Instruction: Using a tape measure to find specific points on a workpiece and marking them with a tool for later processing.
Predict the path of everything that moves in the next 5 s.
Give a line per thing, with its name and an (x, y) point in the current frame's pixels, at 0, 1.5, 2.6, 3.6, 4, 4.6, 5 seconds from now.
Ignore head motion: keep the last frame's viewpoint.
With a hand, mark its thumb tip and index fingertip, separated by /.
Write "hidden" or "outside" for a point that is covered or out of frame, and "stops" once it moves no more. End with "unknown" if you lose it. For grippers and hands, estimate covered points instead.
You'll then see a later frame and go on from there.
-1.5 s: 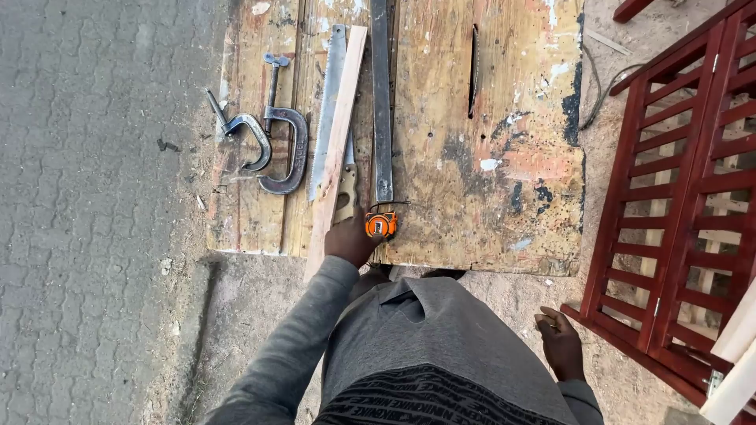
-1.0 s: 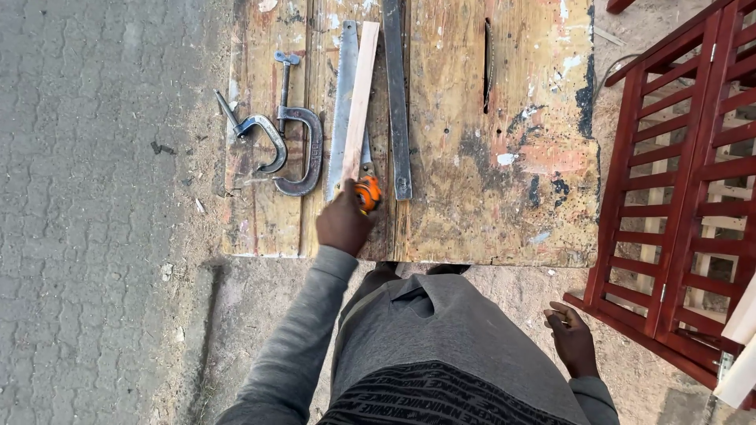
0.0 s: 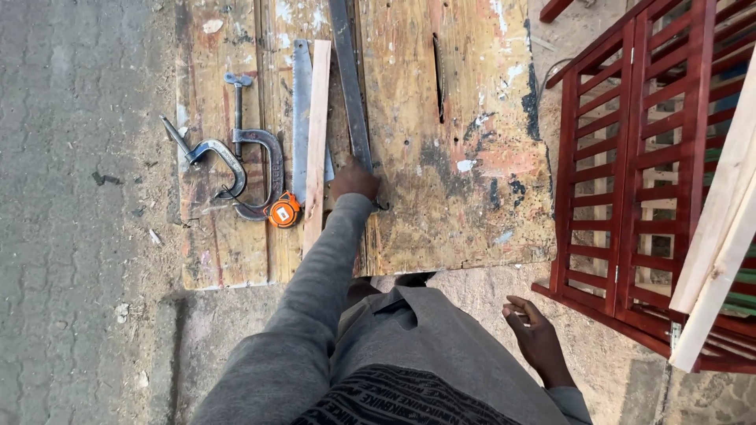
long dark metal bar: (351, 89) (406, 127) (433, 130) stops
yellow tape measure: hidden (405, 203) hidden (468, 240) (481, 190) (532, 199) (521, 198)
left hand: (377, 176)/(348, 156) (429, 210)/(401, 171) (457, 208)/(430, 166) (468, 198)/(462, 203) (465, 195)/(462, 179) (527, 205)/(515, 206) (491, 206)/(475, 209)
right hand: (506, 309)/(506, 299) (423, 274)/(429, 240) (439, 268)/(453, 237) (473, 216)/(463, 204) (486, 182)/(469, 172) (526, 228)/(510, 184) (507, 205)/(499, 195)

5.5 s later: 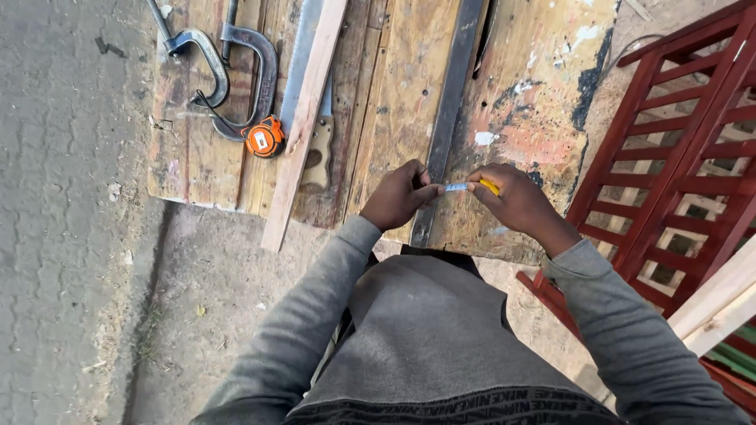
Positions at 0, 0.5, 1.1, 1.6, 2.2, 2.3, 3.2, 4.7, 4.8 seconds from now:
long dark metal bar: (450, 94) (453, 69) (446, 97) (445, 100) (440, 101) stops
yellow tape measure: (488, 187) (561, 85) (551, 43) (546, 47) (543, 45) (542, 45) (538, 45) (526, 38) (525, 38)
left hand: (440, 187)/(427, 187) (439, 225)/(413, 209) (435, 250)/(417, 237) (438, 243)/(415, 237) stops
right hand: (473, 184)/(468, 186) (548, 84)/(544, 85) (539, 42)/(537, 50) (534, 44)/(534, 47) (529, 42)/(529, 42) (529, 42)/(529, 42) (527, 43)/(529, 42) (512, 37)/(514, 37) (513, 37)/(513, 39)

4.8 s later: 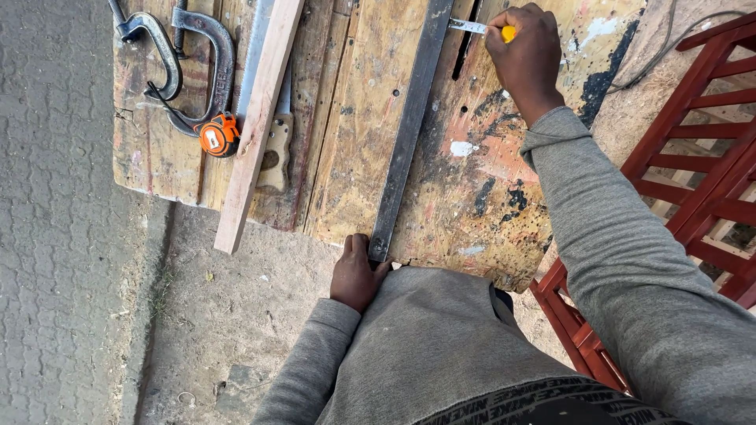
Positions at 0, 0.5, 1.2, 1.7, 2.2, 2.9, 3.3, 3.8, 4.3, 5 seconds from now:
left hand: (392, 260)/(368, 247) (392, 259)/(368, 249) (390, 260)/(368, 251) (389, 256)/(369, 251) (377, 261)/(369, 263) (380, 260)/(366, 262) (393, 257)/(368, 254) (390, 254)/(369, 250) (392, 247)/(369, 243) (389, 256)/(369, 251)
right hand: (494, 30)/(493, 34) (492, 30)/(494, 31) (491, 29)/(493, 31) (491, 26)/(493, 30) (490, 23)/(492, 24) (490, 23)/(491, 22) (487, 21)/(489, 20) stops

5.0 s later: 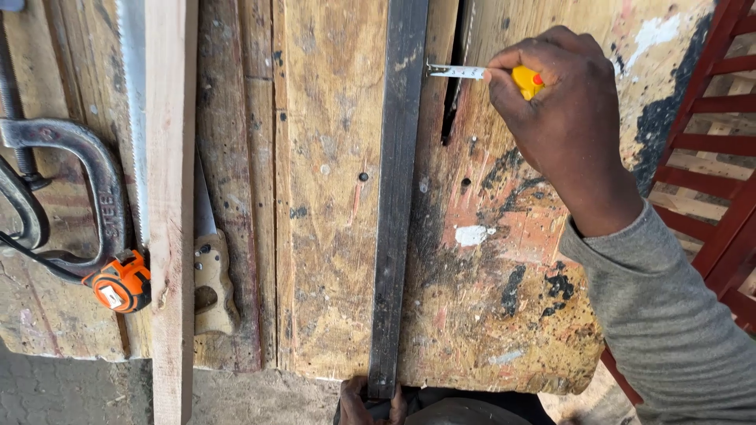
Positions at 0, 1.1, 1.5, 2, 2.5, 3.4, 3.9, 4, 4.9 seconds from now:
long dark metal bar: (398, 165) (400, 152) (399, 152) (400, 151) (399, 150) (398, 148) (398, 162) stops
yellow tape measure: (527, 81) outside outside outside outside outside (546, 84) (538, 82) (530, 72)
left hand: (396, 384)/(368, 381) (372, 375)/(346, 341) (408, 360)/(366, 317) (406, 360)/(368, 316) (407, 357)/(367, 315) (406, 359)/(368, 316) (403, 367)/(365, 344) (403, 369)/(365, 347) (402, 371)/(370, 347)
right hand: (492, 70)/(492, 68) outside outside outside outside outside (505, 75)/(505, 80) (503, 72)/(501, 76) (492, 65)/(499, 66)

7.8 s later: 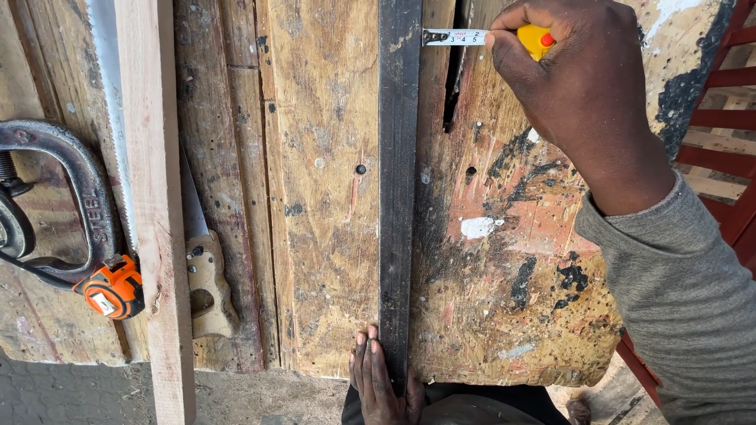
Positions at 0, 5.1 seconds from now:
long dark metal bar: (398, 158) (405, 145)
left hand: (411, 370)/(376, 345) (412, 337)/(375, 312)

